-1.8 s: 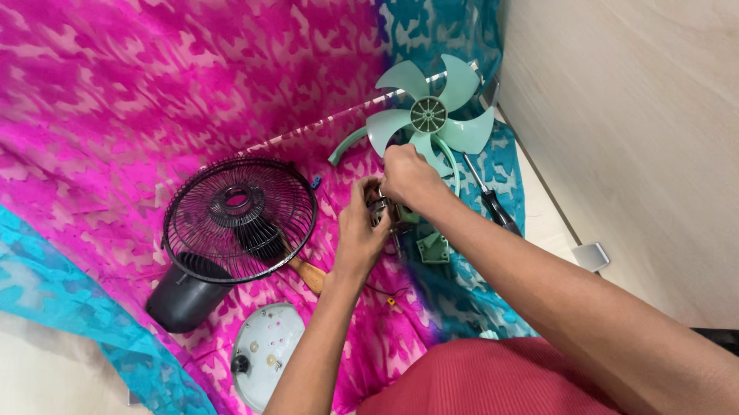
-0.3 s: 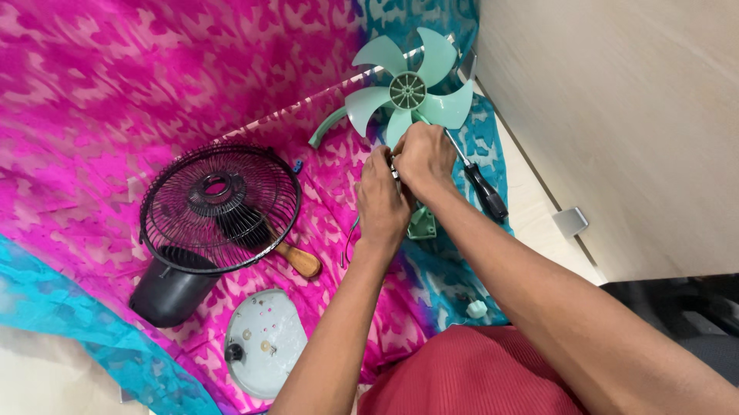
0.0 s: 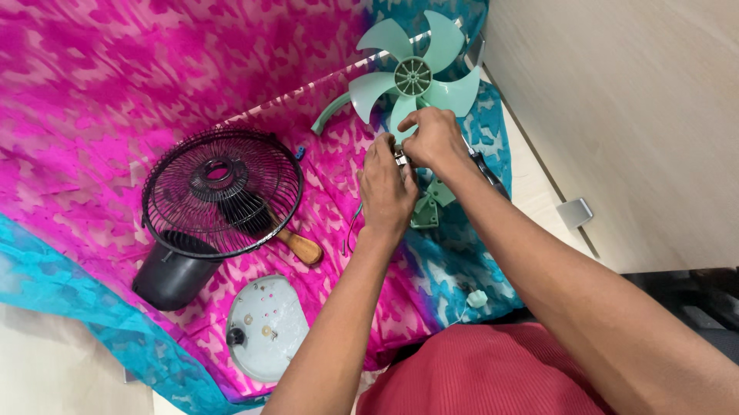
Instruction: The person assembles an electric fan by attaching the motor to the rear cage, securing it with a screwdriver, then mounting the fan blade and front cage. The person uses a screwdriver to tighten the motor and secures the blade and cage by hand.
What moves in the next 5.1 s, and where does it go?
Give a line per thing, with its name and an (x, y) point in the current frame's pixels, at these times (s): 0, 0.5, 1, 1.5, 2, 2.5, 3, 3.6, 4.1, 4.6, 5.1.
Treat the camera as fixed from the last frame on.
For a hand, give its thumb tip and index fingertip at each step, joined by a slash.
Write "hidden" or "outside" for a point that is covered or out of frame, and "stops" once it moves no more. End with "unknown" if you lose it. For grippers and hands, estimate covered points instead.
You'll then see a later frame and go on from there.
right hand: (414, 146)/(402, 128) (424, 146)/(412, 135) (459, 136)/(453, 129) (435, 151)/(441, 146) (433, 146)/(439, 146) (400, 148)/(398, 146) (404, 148)/(400, 150) (400, 152)/(415, 157) (412, 116)/(418, 132) (405, 116)/(409, 136) (395, 94)/(396, 106)

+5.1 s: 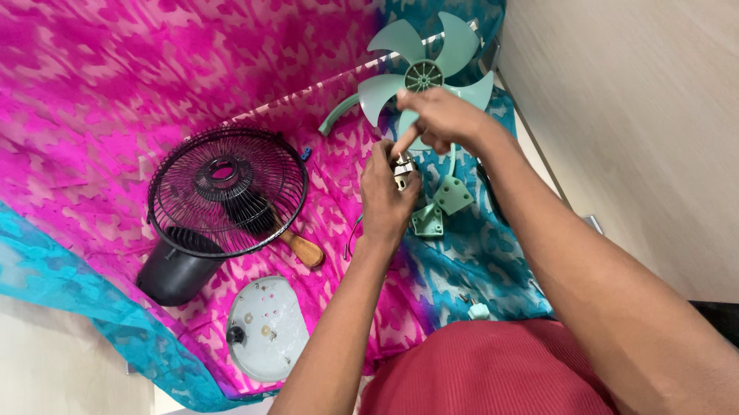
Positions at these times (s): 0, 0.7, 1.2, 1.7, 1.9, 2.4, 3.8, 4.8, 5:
right hand: (403, 93)/(403, 106) (393, 99)/(420, 134) (404, 112)/(412, 127) (399, 104)/(408, 121) (398, 95)/(400, 102) (412, 154)/(415, 133) (405, 141)/(414, 134) (410, 134)/(418, 122) (420, 123)/(422, 122)

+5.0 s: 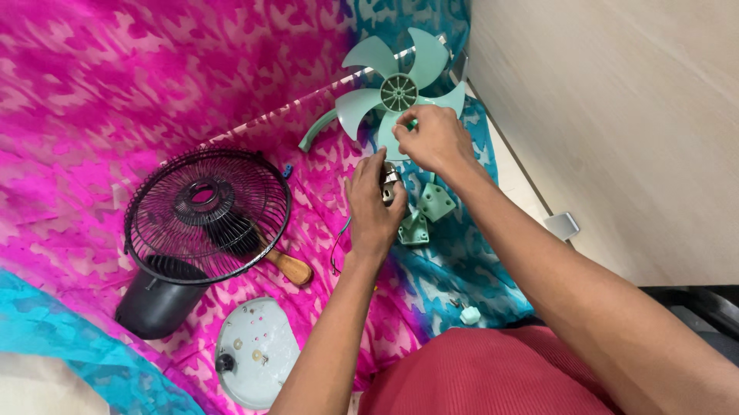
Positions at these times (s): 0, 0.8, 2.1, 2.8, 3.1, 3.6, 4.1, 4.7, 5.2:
black-handled screwdriver: hidden (467, 179) (439, 229) (442, 227) (439, 228) (439, 228) (435, 231) (438, 212) (438, 193)
left hand: (395, 187)/(384, 153) (400, 183)/(392, 166) (390, 181)/(389, 162) (393, 181)/(392, 159) (393, 179)/(393, 158) (394, 179)/(394, 159) (393, 182)/(393, 161) (384, 172)/(379, 155) (378, 171)/(370, 153)
right hand: (399, 131)/(401, 130) (475, 199)/(483, 193) (447, 248)/(455, 237) (446, 240)/(455, 232) (442, 242)/(451, 232) (442, 241)/(451, 233) (437, 246)/(449, 247) (438, 230)/(462, 208) (452, 186)/(456, 201)

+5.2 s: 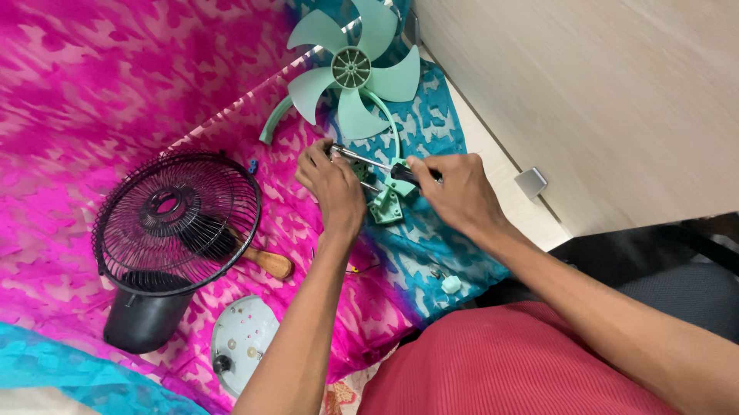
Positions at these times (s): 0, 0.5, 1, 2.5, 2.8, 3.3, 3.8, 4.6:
metal fan motor: (350, 174) (340, 170) (318, 167) (318, 165) (318, 164) (318, 166) (322, 168) (329, 171)
black-handled screwdriver: (398, 172) (376, 151) (332, 129) (292, 98) (294, 99) (305, 104) (301, 105) (333, 106)
left hand: (338, 158)/(327, 140) (319, 153)/(310, 142) (285, 149)/(289, 139) (282, 149)/(288, 145) (283, 149)/(288, 145) (283, 152)/(285, 146) (288, 154)/(292, 139) (332, 163)/(309, 140)
right hand: (410, 163)/(417, 176) (393, 157)/(400, 136) (329, 95)/(351, 108) (274, 79)/(305, 78) (284, 74)/(300, 56) (303, 68)/(324, 44) (293, 59)/(325, 61) (333, 96)/(343, 79)

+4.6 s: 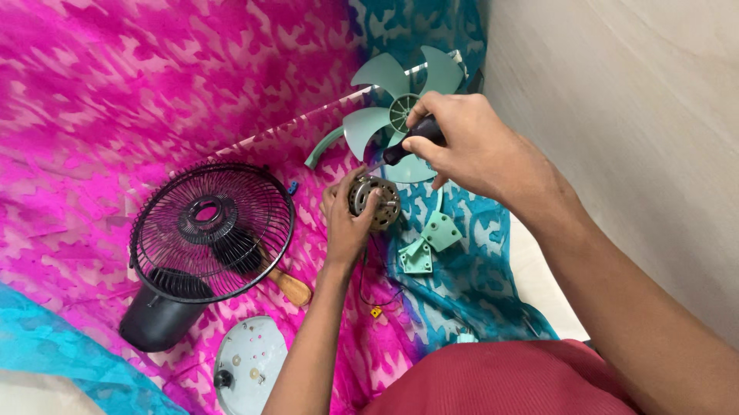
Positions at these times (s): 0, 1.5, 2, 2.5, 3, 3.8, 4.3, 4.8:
black-handled screwdriver: (401, 150) (414, 177) (409, 173) (402, 181) (407, 175) (392, 181) (401, 180) (405, 172)
left hand: (380, 196)/(361, 170) (381, 191)/(368, 168) (381, 191)/(368, 169) (384, 198)/(371, 172) (383, 196)/(369, 170) (386, 193)/(371, 180) (391, 194)/(372, 183) (392, 184)/(371, 179)
right hand: (405, 142)/(414, 126) (430, 185)/(434, 167) (426, 184)/(417, 159) (399, 185)/(392, 161) (412, 163)/(414, 168) (400, 187)/(401, 184) (411, 176)/(407, 184) (412, 182)/(429, 148)

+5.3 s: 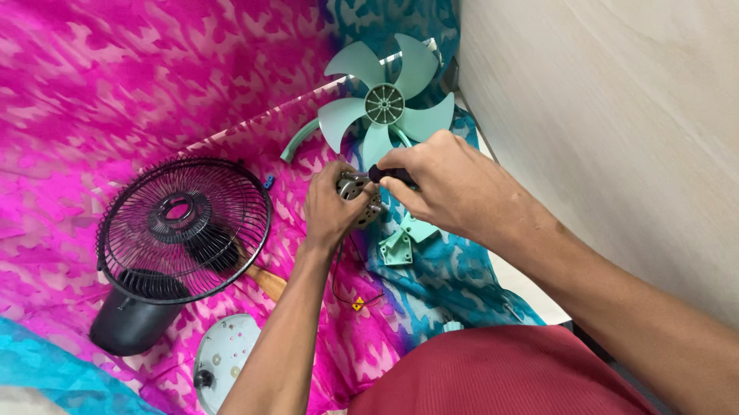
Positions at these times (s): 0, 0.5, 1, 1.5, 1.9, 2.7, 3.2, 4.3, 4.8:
right hand: (389, 183)/(385, 166) (394, 173)/(398, 175) (396, 176)/(395, 155) (397, 184)/(392, 173) (385, 185)/(384, 175) (398, 198)/(388, 173) (401, 200)/(389, 175) (388, 191)/(380, 180) (393, 196)/(383, 178)

